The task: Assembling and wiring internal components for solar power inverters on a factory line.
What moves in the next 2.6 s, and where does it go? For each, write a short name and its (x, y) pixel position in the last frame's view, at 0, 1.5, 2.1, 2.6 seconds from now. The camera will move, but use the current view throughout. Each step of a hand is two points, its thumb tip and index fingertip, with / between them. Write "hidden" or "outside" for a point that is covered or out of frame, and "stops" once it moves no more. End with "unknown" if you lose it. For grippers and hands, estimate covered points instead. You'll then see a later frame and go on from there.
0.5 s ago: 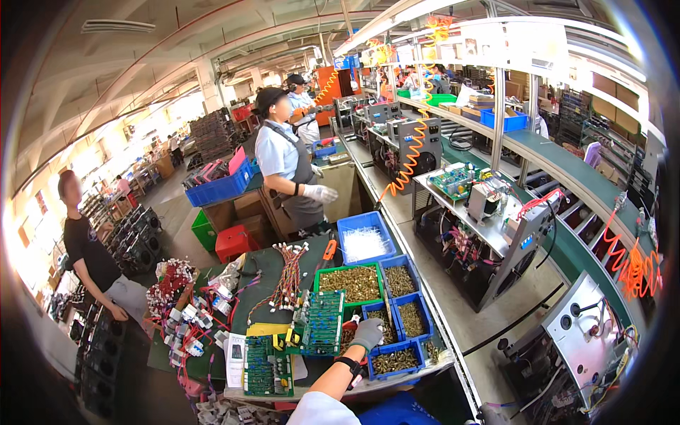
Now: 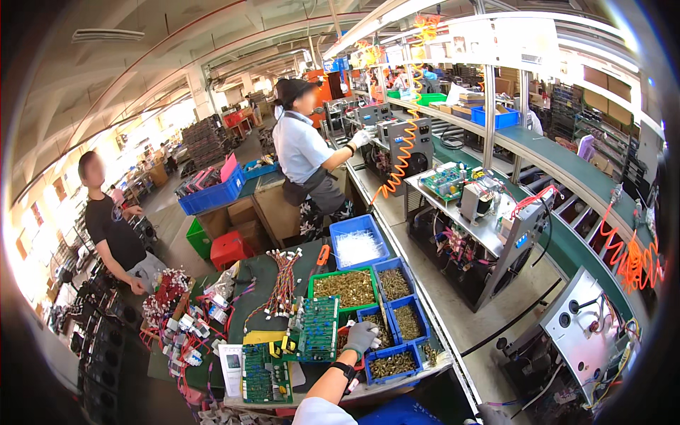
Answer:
small bunch of brass screws: (376, 330) (506, 371) (509, 418) outside
left hand: (377, 329)/(379, 328) (508, 349)/(513, 358) outside/(511, 424) outside
right hand: (469, 422)/(481, 405) outside unknown

